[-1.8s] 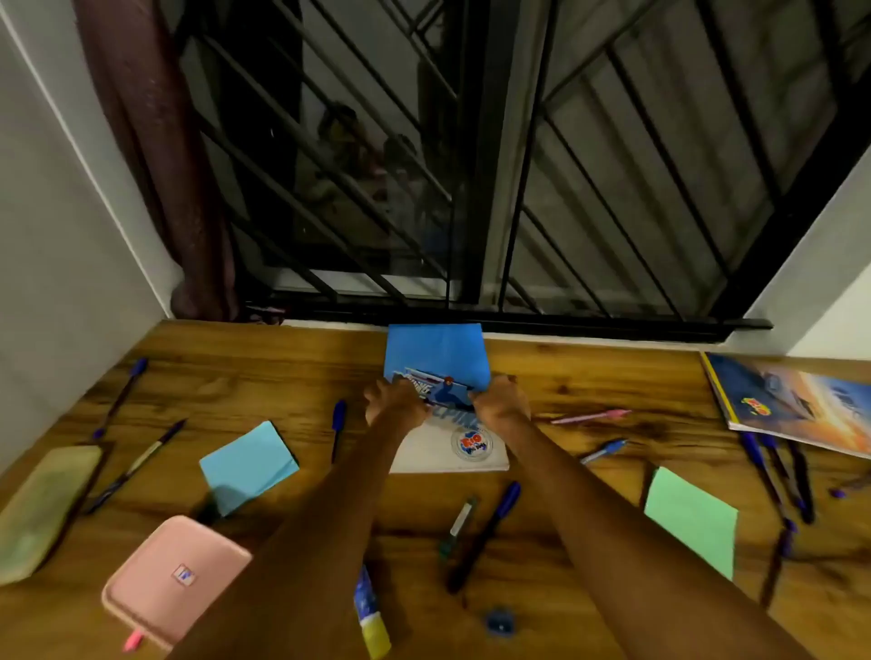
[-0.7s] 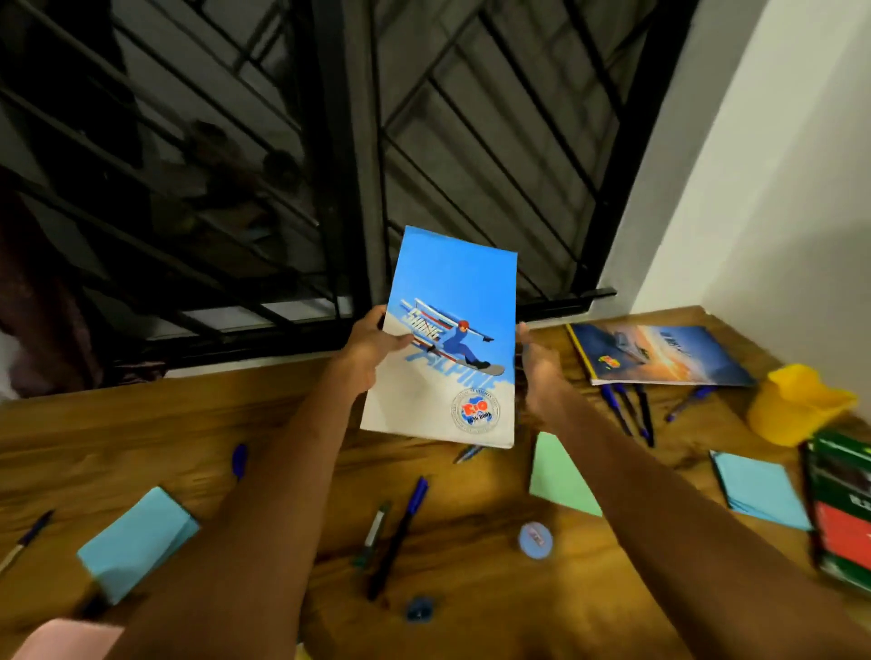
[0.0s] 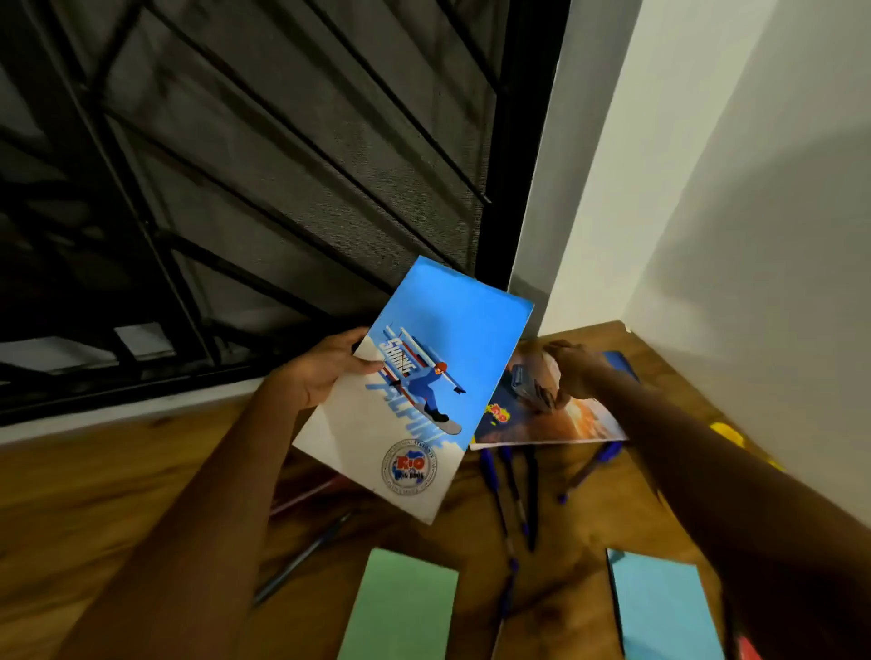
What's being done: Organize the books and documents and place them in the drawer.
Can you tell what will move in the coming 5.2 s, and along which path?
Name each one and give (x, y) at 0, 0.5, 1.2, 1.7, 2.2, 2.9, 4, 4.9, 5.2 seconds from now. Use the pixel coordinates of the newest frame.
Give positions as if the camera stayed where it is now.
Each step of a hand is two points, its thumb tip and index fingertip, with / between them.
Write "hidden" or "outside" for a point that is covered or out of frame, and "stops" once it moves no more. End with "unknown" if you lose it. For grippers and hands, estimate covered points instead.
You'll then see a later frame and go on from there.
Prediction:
blue and white skiing notebook: (419, 384) (425, 371) (327, 357) (265, 407) (271, 609) (246, 392) hidden hidden hidden
notebook with sunset car cover: (558, 406) (547, 412) (533, 342) (410, 390) (341, 453) (381, 382) (456, 491) (628, 573) (578, 584)
green Illustrated Book of Why: (781, 630) (781, 630) (781, 630) (781, 630) (781, 630) (781, 630) (781, 630) outside outside
left hand: (384, 371)/(390, 344) (393, 354)/(397, 329) (275, 351)/(283, 320) (246, 402)/(265, 363) (230, 422)/(263, 396) (263, 447)/(263, 365) (400, 521)/(391, 477) (610, 582)/(591, 547) (564, 609)/(523, 546)
right hand: (554, 404)/(547, 341) (529, 352)/(522, 339) (524, 286)/(508, 282) (341, 332)/(315, 336) (243, 414)/(223, 422) (272, 321)/(323, 267) (550, 433)/(538, 451) outside outside

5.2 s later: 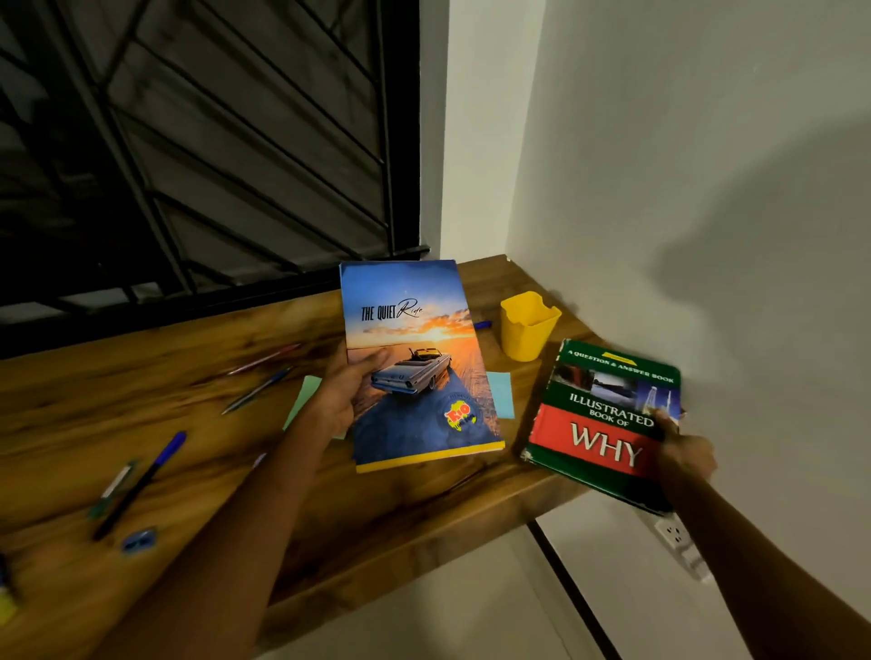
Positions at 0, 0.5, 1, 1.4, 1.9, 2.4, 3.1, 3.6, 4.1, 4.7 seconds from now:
notebook with sunset car cover: (415, 362) (352, 379) (159, 317) (171, 299) (210, 346) (281, 271) (409, 343) stops
green Illustrated Book of Why: (606, 422) (484, 370) (280, 408) (233, 442) (239, 473) (319, 410) (450, 415) stops
wooden desk drawer: (456, 538) (456, 538) (456, 538) (456, 538) (456, 538) (456, 538) (456, 538) (456, 538) (456, 538) (492, 514)
left hand: (391, 353)/(378, 337) (307, 372)/(299, 358) (120, 397)/(155, 403) (114, 468)/(96, 426) (145, 540)/(133, 502) (272, 444)/(255, 413) (433, 415)/(399, 415) (382, 446)/(361, 461) (414, 551)/(390, 533) (419, 551)/(394, 538)
right hand: (659, 410)/(658, 451) (516, 369)/(512, 392) (287, 389)/(307, 421) (199, 463)/(227, 446) (229, 508)/(257, 464) (329, 428)/(353, 410) (460, 407)/(482, 399) (525, 390)/(539, 407) (508, 513)/(496, 519) (528, 507)/(496, 514)

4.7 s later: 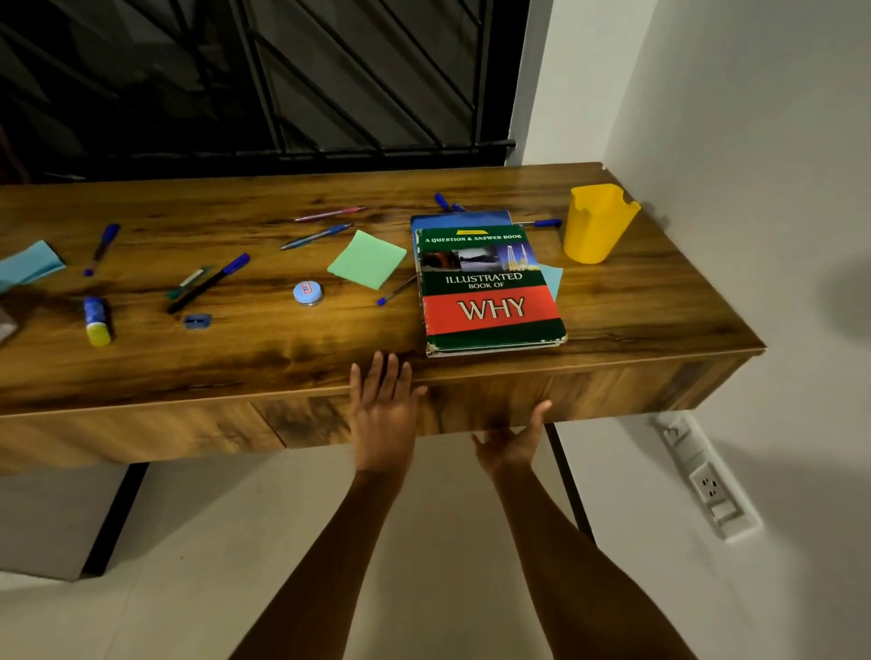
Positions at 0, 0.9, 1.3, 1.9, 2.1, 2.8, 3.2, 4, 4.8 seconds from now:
notebook with sunset car cover: (461, 220) (461, 220) (461, 220) (461, 220) (461, 220) (461, 220) (461, 220) (462, 219) (472, 173)
wooden desk drawer: (506, 400) (505, 437) (510, 436) (520, 468) (525, 491) (548, 552) (533, 539) stops
left hand: (419, 390)/(401, 380) (391, 389)/(403, 348) (353, 390)/(395, 355) (416, 507)/(408, 488) (428, 557)/(426, 524) outside (451, 558)/(443, 515) (453, 300)/(439, 297) (436, 300)/(435, 287)
right hand: (541, 395)/(511, 404) (558, 438)/(542, 456) (422, 447)/(433, 414) (442, 515)/(446, 479) (448, 570)/(454, 526) outside (460, 580)/(463, 572) (507, 288)/(535, 291) (530, 242)/(543, 278)

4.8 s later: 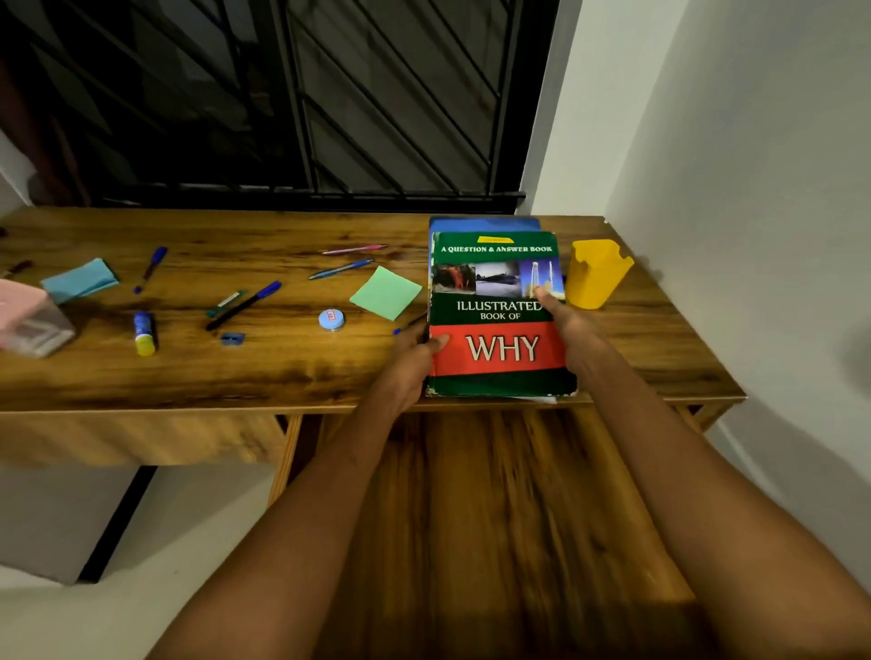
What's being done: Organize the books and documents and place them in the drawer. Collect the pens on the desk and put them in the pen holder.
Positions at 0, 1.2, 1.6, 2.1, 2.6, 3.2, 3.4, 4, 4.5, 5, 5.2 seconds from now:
notebook with sunset car cover: (485, 225) hidden (439, 442) (375, 448) (374, 472) hidden hidden hidden hidden hidden hidden
green Illustrated Book of Why: (498, 313) outside (431, 604) (359, 610) outside outside outside hidden hidden hidden hidden
wooden desk drawer: (497, 551) (497, 551) (497, 551) (497, 551) (497, 551) (521, 540) (506, 508) (493, 443) (524, 430) stops
left hand: (446, 333)/(446, 322) (456, 575)/(446, 564) (379, 555)/(379, 541) (329, 587)/(308, 549) outside/(457, 654) (456, 609)/(465, 477) (455, 542)/(445, 426) (439, 431)/(443, 374) (452, 431)/(436, 391) (558, 283)/(541, 225) (570, 267)/(559, 230)
right hand: (532, 288)/(543, 320) (587, 570)/(581, 580) (465, 530)/(487, 524) (411, 536)/(435, 534) (463, 623)/(466, 574) (508, 611)/(519, 479) (503, 552)/(517, 434) (502, 458)/(515, 396) (486, 416)/(513, 394) (564, 285)/(640, 261) (569, 274)/(646, 250)

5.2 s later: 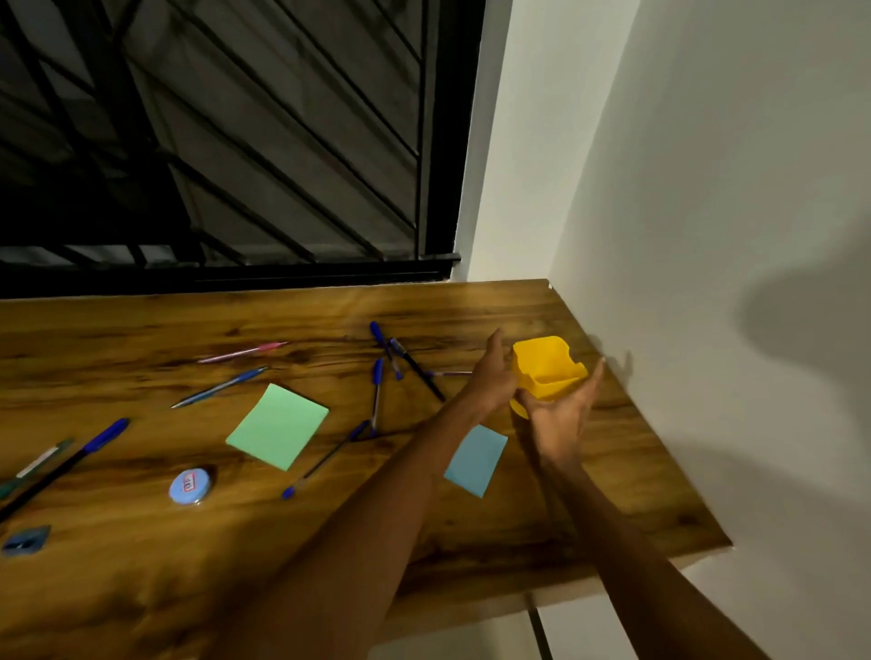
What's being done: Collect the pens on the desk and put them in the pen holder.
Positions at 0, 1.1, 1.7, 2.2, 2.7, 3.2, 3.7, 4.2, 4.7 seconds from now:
yellow pen holder: (546, 373) (123, 350) (129, 366) stops
black pen with blue cap: (65, 467) (65, 467) (73, 472) (50, 390) (56, 294) (102, 337) stops
light blue mechanical pencil: (219, 388) (219, 388) (219, 388) (201, 399) (139, 270) (117, 337) stops
green pencil lead case: (35, 465) (35, 465) (35, 465) (35, 465) (35, 465) (35, 465) (21, 474) (23, 400) hidden
slim pink pen: (244, 352) (244, 352) (244, 352) (244, 352) (244, 352) (244, 352) (220, 356) (236, 325) (128, 304)
left hand: (511, 380)/(497, 328) (50, 412)/(50, 376) (106, 450)/(92, 435) (57, 369)/(70, 360) (29, 275)/(34, 265) (42, 303)/(43, 326) (53, 462)/(35, 458) (28, 382)/(45, 370) (77, 334)/(87, 332)
right hand: (511, 387)/(600, 356) (74, 373)/(160, 296) (129, 386)/(203, 354) (211, 377)/(235, 368) (124, 268)/(140, 265) (122, 312)/(131, 319) (228, 342)/(253, 340) (226, 315)/(228, 323) (119, 303)/(115, 302)

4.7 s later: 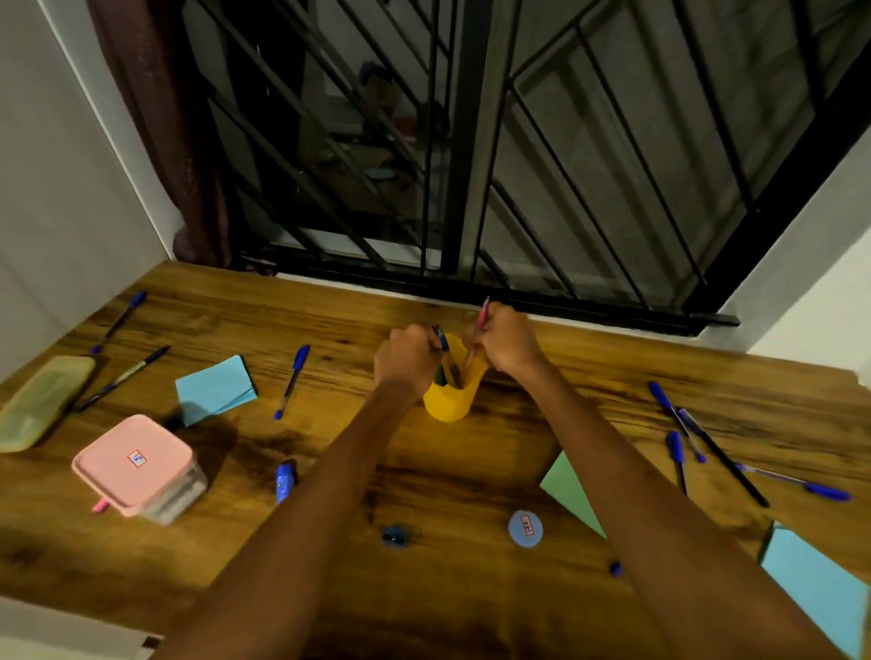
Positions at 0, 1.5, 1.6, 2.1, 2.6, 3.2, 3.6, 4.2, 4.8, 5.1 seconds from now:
slim pink pen: (478, 331) (449, 348) (449, 348) (449, 348) hidden hidden hidden hidden hidden hidden
blue ballpoint pen: (291, 381) (292, 375) (300, 356) (453, 299) (422, 344) hidden hidden hidden hidden hidden
black and cream pen: (122, 378) (173, 329) (202, 308) (413, 321) hidden hidden hidden hidden hidden hidden
blue ballpoint pen: (120, 323) (120, 323) (120, 323) (120, 323) (120, 323) (120, 323) (120, 323) (175, 337) (362, 273) (472, 284)
pink highlighter pen: (101, 506) (101, 506) (101, 506) (101, 506) (101, 506) (101, 506) (106, 441) (120, 433) (286, 325) (401, 329)
left hand: (435, 350)/(435, 347) (176, 356)/(175, 336) (203, 322)/(203, 319) (415, 317)/(421, 313) (372, 343)/(374, 337) (160, 429)/(136, 437) (149, 419)/(134, 419) (147, 412)/(149, 418) (317, 302)/(317, 295) (419, 301)/(417, 285)
right hand: (473, 329)/(474, 328) (289, 358)/(291, 363) (300, 343)/(308, 342) (460, 283)/(461, 260) (423, 302)/(424, 293) (170, 353)/(194, 348) (121, 340)/(127, 334) (156, 332)/(172, 321) (355, 297)/(341, 282) (459, 300)/(453, 296)

